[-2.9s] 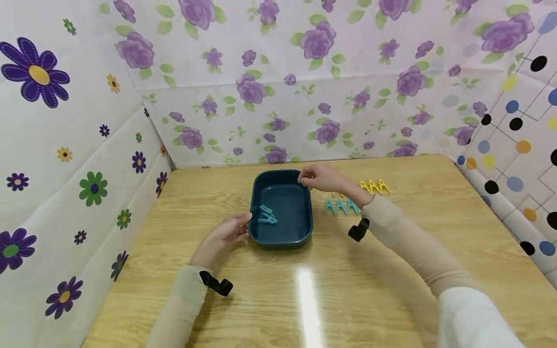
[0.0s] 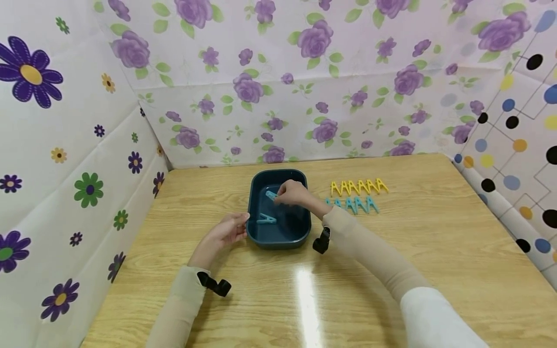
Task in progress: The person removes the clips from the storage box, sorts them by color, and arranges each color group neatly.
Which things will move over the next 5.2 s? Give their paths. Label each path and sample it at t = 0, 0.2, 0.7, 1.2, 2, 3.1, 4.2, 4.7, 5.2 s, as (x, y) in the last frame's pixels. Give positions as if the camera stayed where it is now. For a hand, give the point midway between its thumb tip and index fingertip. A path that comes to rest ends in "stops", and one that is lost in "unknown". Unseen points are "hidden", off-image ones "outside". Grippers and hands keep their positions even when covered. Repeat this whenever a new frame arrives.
light blue clothespin: (272, 196) (276, 195) (288, 191) (308, 192) (341, 199) (378, 197) (382, 203) stops
right hand: (274, 201) (277, 199) (289, 195) (307, 197) (338, 202) (373, 202) (382, 200) (364, 191) (347, 192)

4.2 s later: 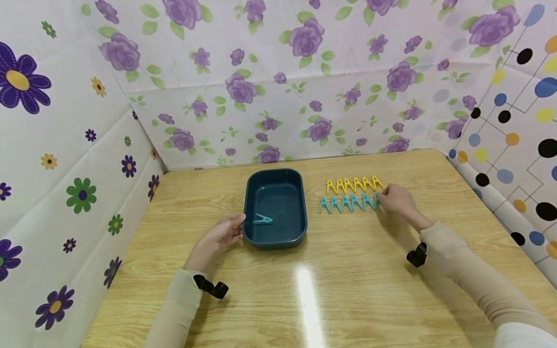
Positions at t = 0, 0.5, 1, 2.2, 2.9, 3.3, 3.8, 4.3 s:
right hand: (377, 198) (359, 189) (342, 190) (311, 189) (284, 197) (274, 205) (267, 214) (255, 220)

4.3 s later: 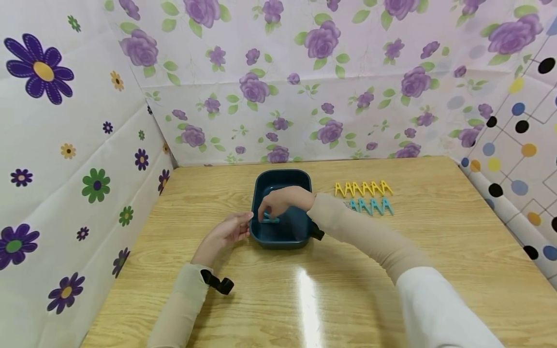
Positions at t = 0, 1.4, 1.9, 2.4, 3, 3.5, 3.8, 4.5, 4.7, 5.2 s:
light blue clothespin: (271, 219) (273, 211) (278, 193) (285, 194) (295, 195) (303, 193) (308, 191) (320, 192) (326, 193) (341, 194)
right hand: (263, 219) (276, 207) (280, 195) (288, 195) (296, 196) (305, 195) (310, 193) (321, 193) (326, 192) (343, 195)

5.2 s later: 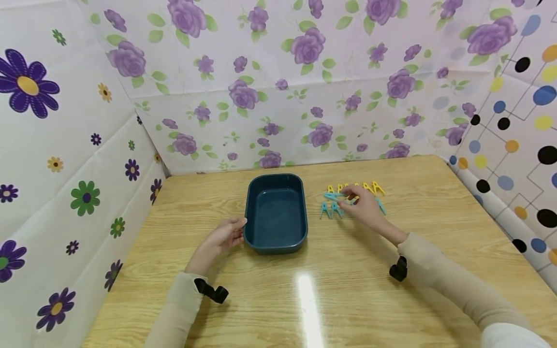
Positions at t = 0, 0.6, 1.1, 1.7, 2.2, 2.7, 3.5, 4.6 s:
light blue clothespin: (332, 196) (354, 199) (363, 201) (375, 201) (382, 200) (389, 200) stops
right hand: (334, 197) (354, 199) (360, 201) (372, 201) (380, 200) (389, 202) (389, 211) (390, 202)

